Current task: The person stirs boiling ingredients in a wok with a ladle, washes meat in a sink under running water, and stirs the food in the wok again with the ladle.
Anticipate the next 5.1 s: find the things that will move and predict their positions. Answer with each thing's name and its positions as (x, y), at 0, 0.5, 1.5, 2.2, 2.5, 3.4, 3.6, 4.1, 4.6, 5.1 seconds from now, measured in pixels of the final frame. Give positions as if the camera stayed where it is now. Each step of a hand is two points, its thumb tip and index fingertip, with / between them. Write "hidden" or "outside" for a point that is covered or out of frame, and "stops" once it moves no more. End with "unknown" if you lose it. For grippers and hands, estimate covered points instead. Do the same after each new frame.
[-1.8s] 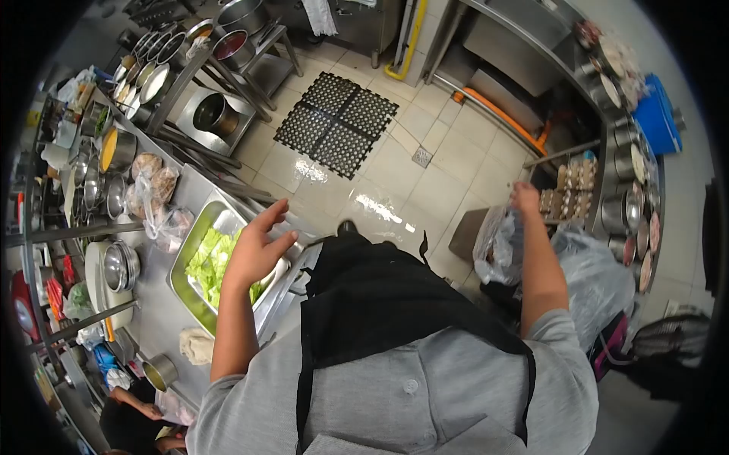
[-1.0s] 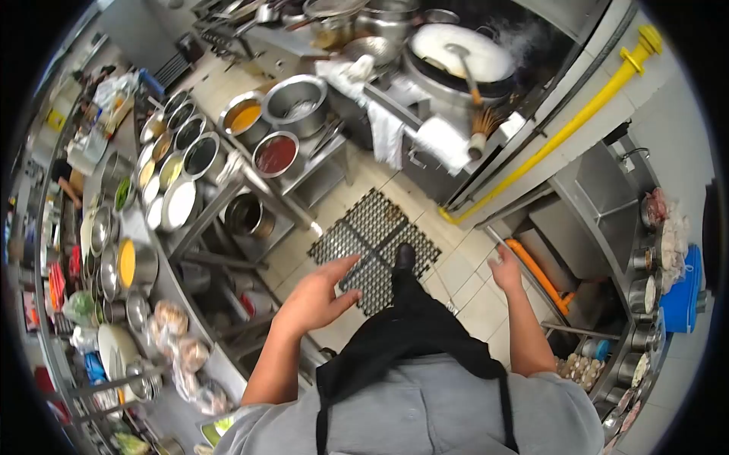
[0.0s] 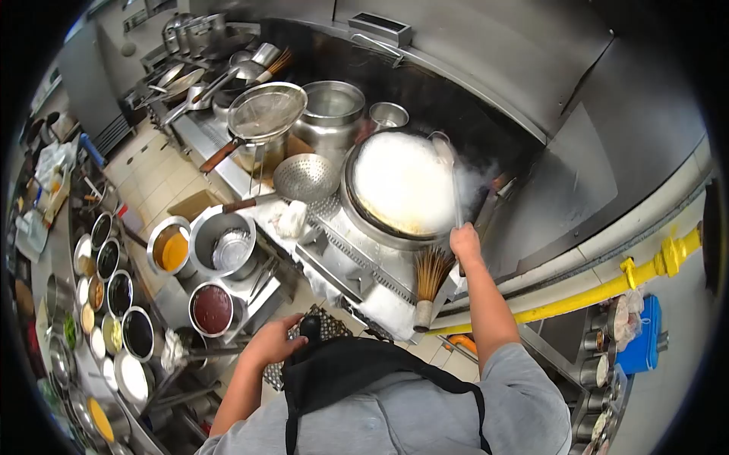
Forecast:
long metal ladle with wooden handle: (454, 188) (413, 208) (450, 227) (436, 238) (428, 227) (451, 195) (421, 208) (414, 197) (461, 211) (435, 228)
left hand: (304, 341)/(299, 315) (279, 278)/(283, 260) (332, 284)/(340, 265) (344, 272)/(354, 257) (396, 220)/(391, 216) (391, 227)/(389, 215) (347, 249)/(349, 234) (334, 255)/(337, 243) (356, 251)/(359, 240) (340, 270)/(344, 259)
right hand: (457, 228)/(465, 229) (411, 225)/(418, 229) (460, 283)/(467, 284) (461, 290)/(469, 272) (442, 277)/(452, 260) (446, 228)/(450, 233) (416, 231)/(419, 232) (429, 229)/(425, 229) (457, 259)/(461, 260) (445, 286)/(453, 279)

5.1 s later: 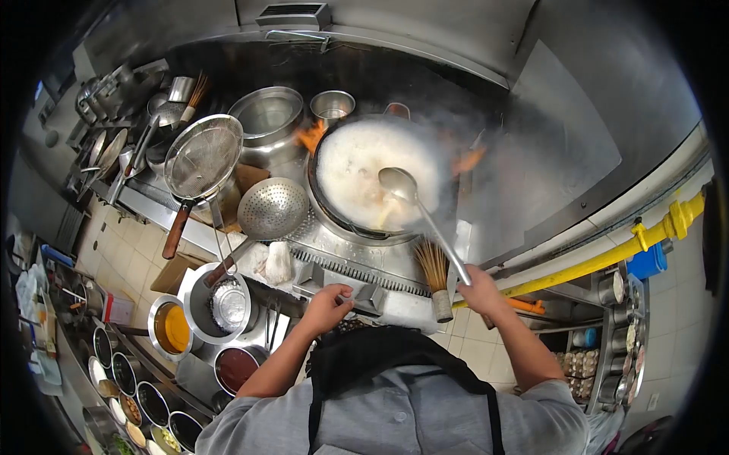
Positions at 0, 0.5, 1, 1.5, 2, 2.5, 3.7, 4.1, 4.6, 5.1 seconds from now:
long metal ladle with wooden handle: (433, 227) (401, 211) (428, 194) (417, 160) (394, 197) (441, 208) (423, 198) (453, 199) (418, 222) (426, 184)
left hand: (351, 304)/(349, 291) (356, 303)/(354, 290) (337, 304)/(335, 295) (264, 264)/(243, 247) (286, 280)/(277, 265) (317, 275)/(311, 258) (327, 298)/(322, 280) (335, 293)/(330, 276) (344, 307)/(338, 290) (348, 353)/(337, 338)
right hand: (460, 283)/(465, 272) (410, 223)/(408, 227) (438, 226)/(437, 228) (429, 200)/(436, 194) (418, 218)/(410, 222) (455, 249)/(454, 250) (432, 226)/(432, 229) (467, 241)/(473, 237) (434, 245)/(428, 246) (450, 228)/(450, 225)

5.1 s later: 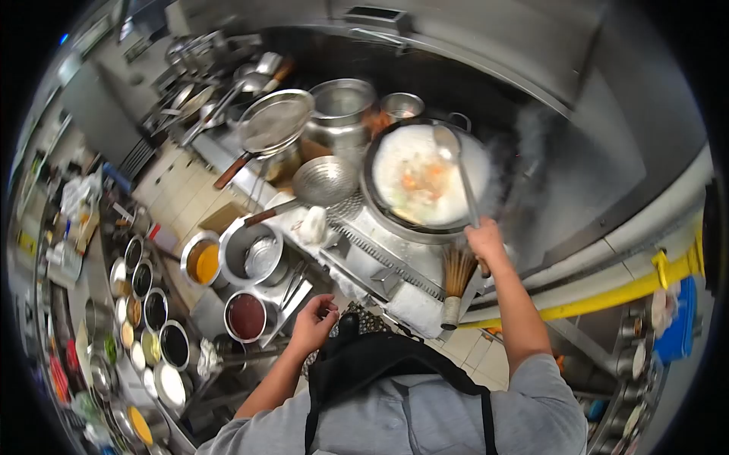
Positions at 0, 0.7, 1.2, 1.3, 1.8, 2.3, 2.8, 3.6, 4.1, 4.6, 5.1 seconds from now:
long metal ladle with wooden handle: (467, 191) (446, 199) (451, 210) (451, 210) (451, 210) (451, 210) (451, 210) hidden hidden hidden hidden
metal spoon: hidden hidden hidden hidden hidden (372, 407) (589, 374) (601, 294) (618, 265) (606, 278) (609, 264)
left hand: (337, 313)/(334, 296) (159, 319)/(159, 314) (133, 289)/(133, 296) (129, 292)/(130, 299) (106, 321)/(108, 321) (390, 408)/(396, 411) (566, 392)/(575, 388) (596, 304)/(596, 311) (613, 274)/(614, 278) (602, 281)/(604, 284) (604, 265)/(604, 275)
right hand: (472, 229)/(474, 228) (446, 255)/(454, 233) (406, 379)/(419, 365) (407, 401)/(422, 392) (405, 425)/(416, 418) (448, 447)/(453, 446) (543, 392)/(544, 389) (619, 246)/(615, 246) (611, 261)/(608, 262) (597, 264)/(595, 264) (606, 254)/(604, 253)

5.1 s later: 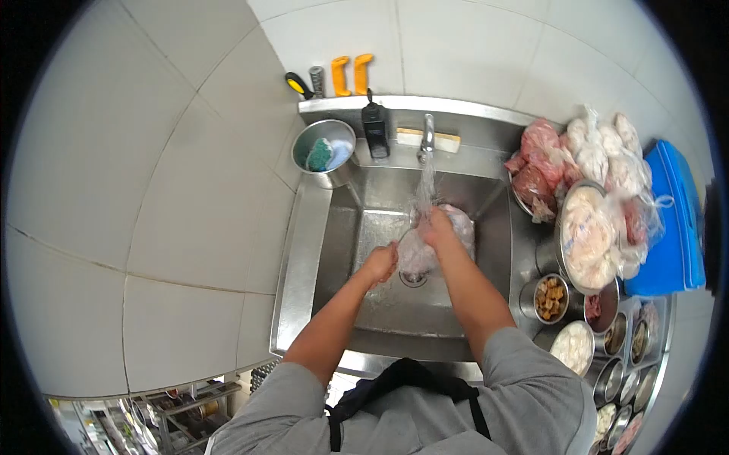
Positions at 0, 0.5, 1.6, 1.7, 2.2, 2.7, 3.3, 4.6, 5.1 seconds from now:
metal spoon: (407, 230) (408, 239) (358, 228) (373, 234) (386, 262) (357, 263) (401, 222) (417, 239) (417, 254)
light blue sponge: (339, 152) (339, 152) (379, 204) (382, 219) (392, 238) (392, 287) (321, 152) stops
left hand: (391, 238)/(392, 258) (401, 248)/(397, 260) (360, 241)/(365, 257) (375, 242)/(379, 258) (380, 263)/(380, 279) (340, 241)/(354, 244) (403, 209)/(411, 209) (422, 200)/(434, 203) (419, 202)/(432, 216)
right hand: (417, 204)/(413, 204) (415, 222)/(414, 225) (373, 185)/(375, 186) (380, 205)/(380, 204) (385, 226)/(385, 227) (375, 273)/(382, 275) (411, 189)/(406, 192) (417, 197)/(420, 198) (406, 204)/(399, 205)

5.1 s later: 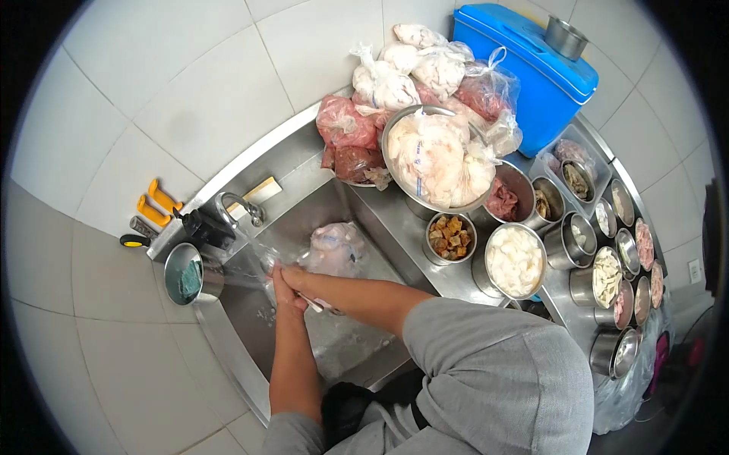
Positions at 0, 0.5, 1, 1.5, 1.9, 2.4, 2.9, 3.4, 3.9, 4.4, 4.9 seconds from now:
metal spoon: (310, 300) (273, 281) (289, 292) (298, 300) (282, 345) (321, 448) outside outside outside outside outside
left hand: (275, 262)/(295, 262) (263, 266)/(272, 261) (280, 267)/(290, 266) (280, 274)/(283, 270) (279, 354)/(280, 354) outside/(336, 454) outside outside outside outside outside
right hand: (268, 271)/(266, 275) (273, 267)/(276, 265) (276, 268)/(277, 264) (268, 258)/(263, 259) (263, 227)/(257, 216) (280, 216)/(282, 209) (339, 418)/(329, 414) outside outside outside outside

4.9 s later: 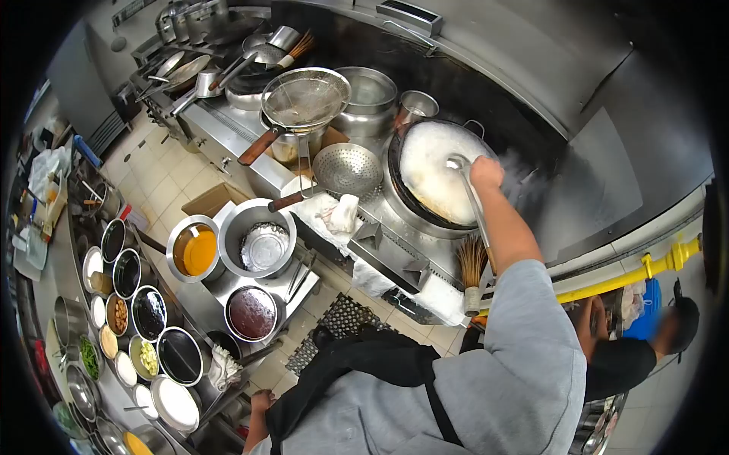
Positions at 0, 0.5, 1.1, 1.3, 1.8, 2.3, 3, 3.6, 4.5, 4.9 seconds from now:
metal spoon: (460, 165) (456, 178) (446, 170) (426, 190) outside outside outside outside hidden hidden
left hand: (275, 396)/(271, 394) (285, 408)/(280, 404) (311, 403)/(310, 402) (313, 412)/(314, 412) (307, 434)/(309, 433) (308, 441)/(310, 441) (299, 436)/(302, 436) (299, 435)/(302, 436) outside outside
right hand: (477, 168)/(479, 167) (470, 180)/(471, 180) (481, 175)/(475, 170) (476, 184)/(468, 178) outside unknown

